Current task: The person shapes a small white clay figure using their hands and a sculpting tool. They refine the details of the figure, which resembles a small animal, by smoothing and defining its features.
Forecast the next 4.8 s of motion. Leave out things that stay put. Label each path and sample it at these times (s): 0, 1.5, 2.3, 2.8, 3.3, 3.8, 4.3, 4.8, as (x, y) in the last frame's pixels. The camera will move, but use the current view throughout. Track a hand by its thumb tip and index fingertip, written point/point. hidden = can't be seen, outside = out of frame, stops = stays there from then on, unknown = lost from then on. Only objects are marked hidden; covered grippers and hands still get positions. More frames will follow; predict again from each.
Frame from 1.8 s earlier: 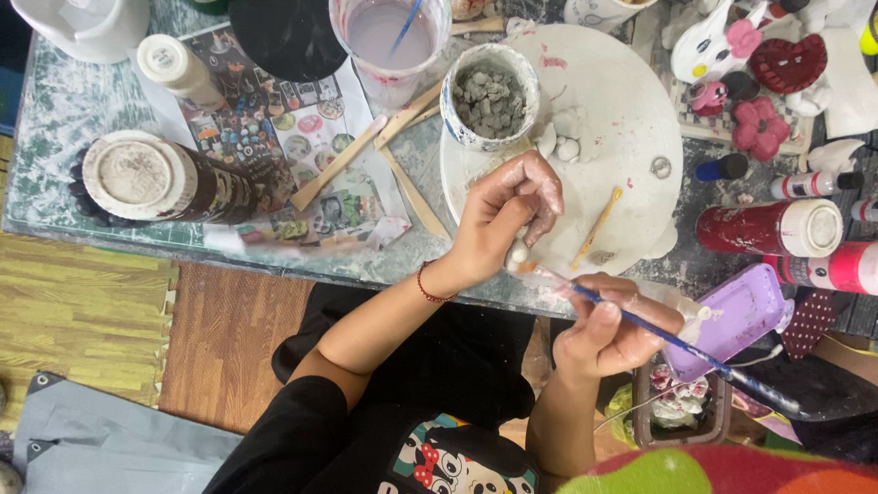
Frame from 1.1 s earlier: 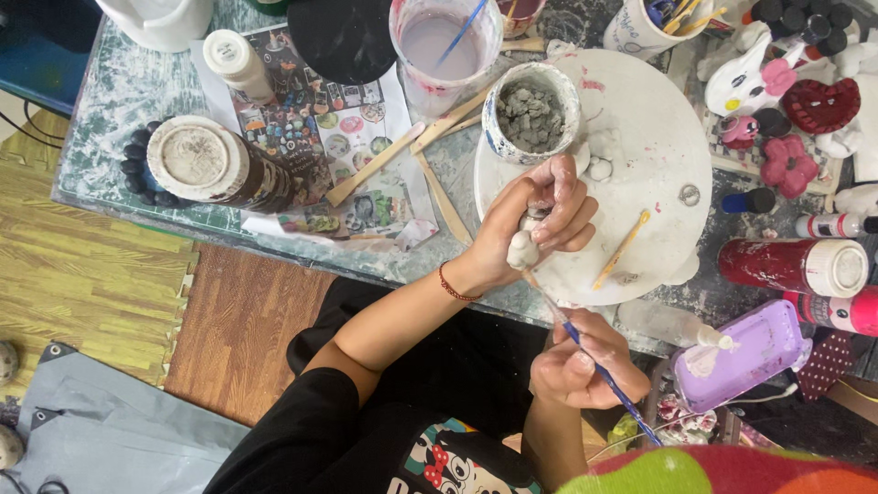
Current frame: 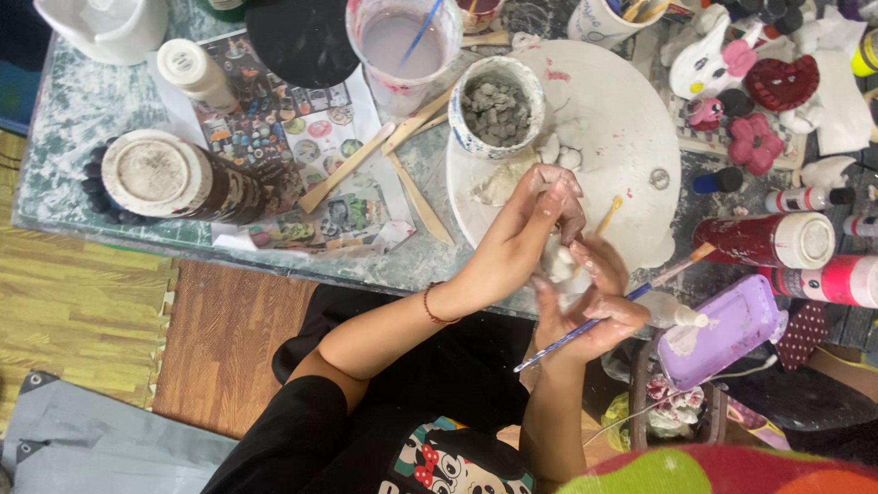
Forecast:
small white clay animal figure: (557, 258) (588, 239) (597, 244) (588, 262) (586, 267) stops
blue-handled paintbrush: (615, 307) (667, 363) (627, 394) (637, 301) stops
left hand: (559, 196)/(577, 194) (598, 221)/(633, 208) (599, 226)/(643, 201) (595, 238)/(625, 217) (596, 249)/(622, 232) (595, 246)/(620, 231) (594, 245)/(617, 228) (588, 247)/(607, 228)
right hand: (533, 275)/(599, 298) (663, 315)/(719, 325) (646, 388)/(659, 364) (620, 276)/(619, 269) (613, 281)/(615, 292) (611, 282)/(610, 288) (613, 279)/(612, 284) (601, 282)/(611, 279)

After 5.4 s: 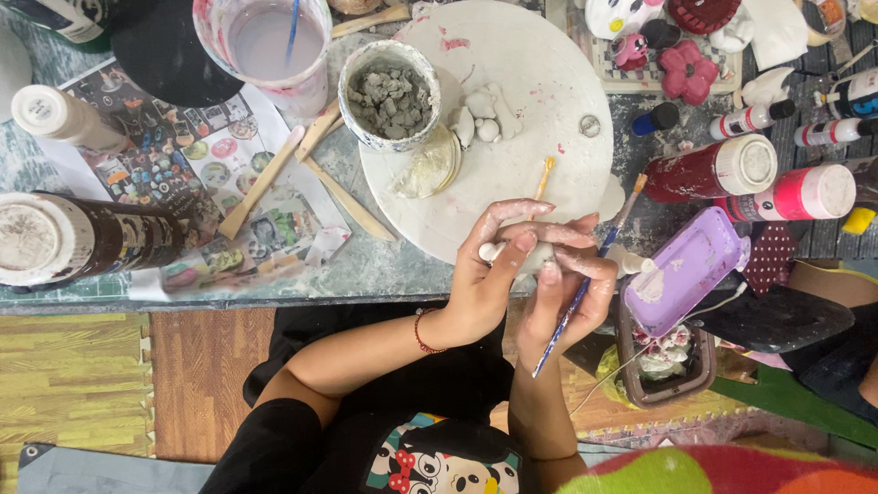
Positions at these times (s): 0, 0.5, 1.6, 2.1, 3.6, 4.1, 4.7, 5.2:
blue-handled paintbrush: (589, 277) (590, 278) (600, 282) (600, 284) (605, 286) (602, 287) (598, 293) (601, 295)
left hand: (527, 236)/(543, 212) (529, 247)/(544, 220) (532, 246)/(547, 222) (536, 246)/(549, 219) (531, 233)/(562, 210) (528, 231)/(558, 205) stops
right hand: (549, 264)/(561, 261) (549, 268)/(567, 265) (561, 265)/(573, 268) (560, 268)/(576, 269) (562, 276)/(577, 274) (556, 268)/(569, 272) (547, 268)/(568, 266) (553, 275)/(574, 271)

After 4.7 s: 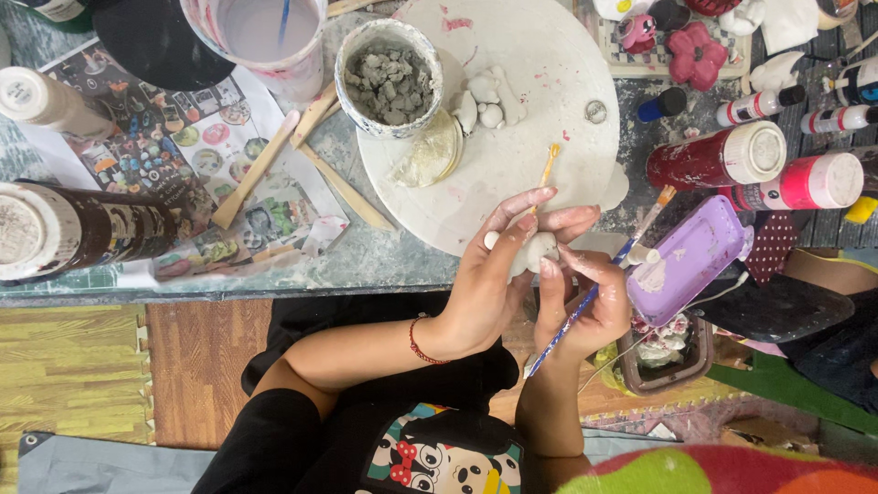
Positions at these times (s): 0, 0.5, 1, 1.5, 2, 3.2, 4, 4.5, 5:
small white clay animal figure: (535, 251) (538, 254) (533, 243) (529, 220) (530, 208) (533, 215) (534, 213) (535, 219) (534, 229)
blue-handled paintbrush: (599, 284) (602, 286) (674, 346) (622, 277) (637, 295) (567, 321) (629, 255) (644, 340) (639, 333)
small clear spray bottle: (612, 248) (612, 248) (612, 248) (618, 261) (603, 312) (584, 292) (643, 235) (616, 242) (616, 242)
left hand: (525, 221)/(551, 194) (529, 226)/(557, 198) (523, 218)/(547, 198) (524, 198)/(562, 186) (527, 184)/(562, 172) (535, 191)/(571, 179) (536, 193)/(571, 172) (544, 189)/(571, 170) (547, 198)/(572, 179)
right hand: (548, 259)/(569, 257) (553, 267)/(575, 263) (660, 372)/(657, 315) (585, 247)/(640, 234) (578, 317)/(671, 260) (547, 279)/(603, 273) (629, 220)/(695, 223) (672, 317)/(677, 284) (571, 264)/(589, 267)

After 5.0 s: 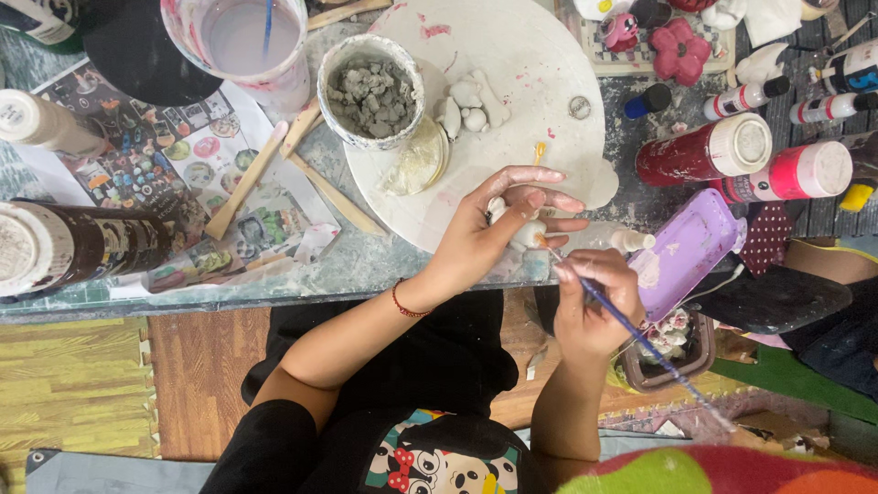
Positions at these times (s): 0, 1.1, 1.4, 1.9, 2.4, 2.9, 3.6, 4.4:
blue-handled paintbrush: (631, 329) (607, 355) (607, 343) (630, 339) (641, 347) (648, 344) (652, 321) (643, 348)
left hand: (534, 198)/(558, 178) (534, 202)/(554, 180) (534, 198)/(553, 181) (537, 204)/(552, 187) (536, 203)/(549, 182) (541, 206)/(557, 183) (545, 212)/(570, 191) (552, 215)/(567, 193)
right hand: (561, 263)/(579, 265) (548, 282)/(564, 275) (565, 280)/(581, 281) (588, 275)/(591, 280) (573, 273)/(579, 280) (581, 274)/(583, 279) (596, 269)/(596, 270) (582, 277)/(588, 284)

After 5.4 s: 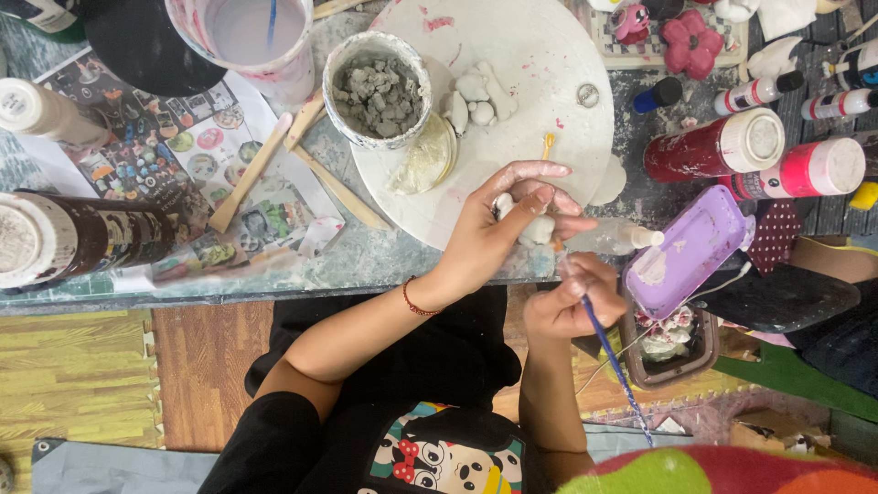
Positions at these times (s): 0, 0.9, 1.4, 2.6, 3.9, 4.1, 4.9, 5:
small white clay animal figure: (531, 224) (528, 220) (529, 213) (540, 237) (507, 176) (508, 177) (542, 225) (546, 220)
blue-handled paintbrush: (606, 346) (563, 353) (555, 342) (555, 295) (524, 207) (521, 177) stops
yellow sculpting tool: (546, 148) (546, 148) (546, 148) (546, 148) (546, 148) (546, 148) (645, 253) (645, 260)
left hand: (542, 198)/(560, 177) (534, 188)/(558, 164) (540, 191)/(558, 159) (537, 205)/(571, 153) (507, 210)/(509, 129) (510, 225)/(512, 131) (537, 264)/(555, 192) (539, 261)/(555, 190)
right hand: (576, 277)/(586, 278) (562, 299)/(572, 290) (533, 271)/(547, 270) (507, 256)/(578, 222) (552, 170)/(559, 113) (550, 171)/(566, 136) (642, 231)/(644, 230) (638, 238)/(638, 230)

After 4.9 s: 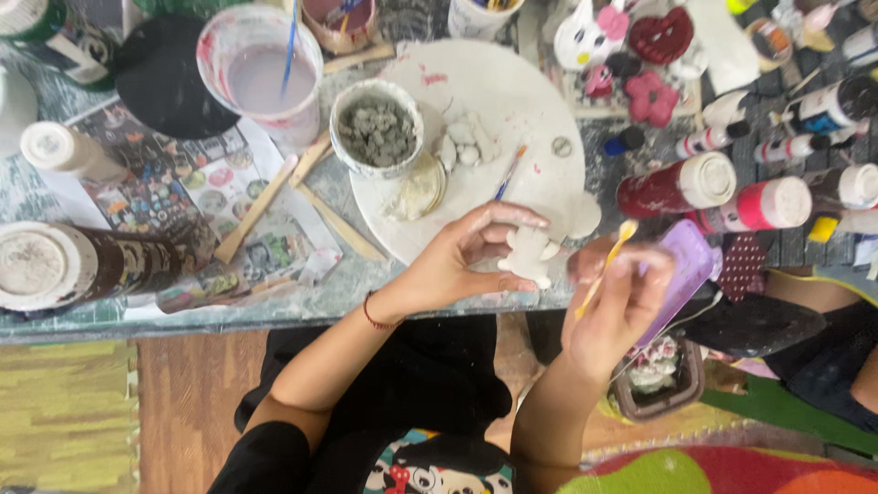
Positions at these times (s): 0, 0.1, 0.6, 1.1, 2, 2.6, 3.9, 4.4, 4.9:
small white clay animal figure: (528, 255) (531, 251) (522, 235) (522, 246) (517, 270) (504, 326) (478, 327) (441, 323) (399, 346)
yellow sculpting tool: (605, 269) (603, 274) (623, 297) (556, 324) (555, 363) outside outside outside outside
left hand: (525, 291)/(538, 226) (527, 288)/(538, 225) (528, 268)/(521, 209) (519, 278)/(517, 224) (518, 296)/(513, 246) (499, 353)/(487, 305) (466, 347)/(448, 317) (454, 328)/(406, 327) (441, 332)/(417, 329)
right hand: (617, 260)/(619, 259) (614, 266)/(613, 259) (605, 280)/(608, 267) (562, 303)/(583, 306) (559, 316)/(578, 319) (549, 400)/(562, 390) (499, 394)/(515, 379) (556, 391)/(565, 370) (445, 415)/(483, 395)

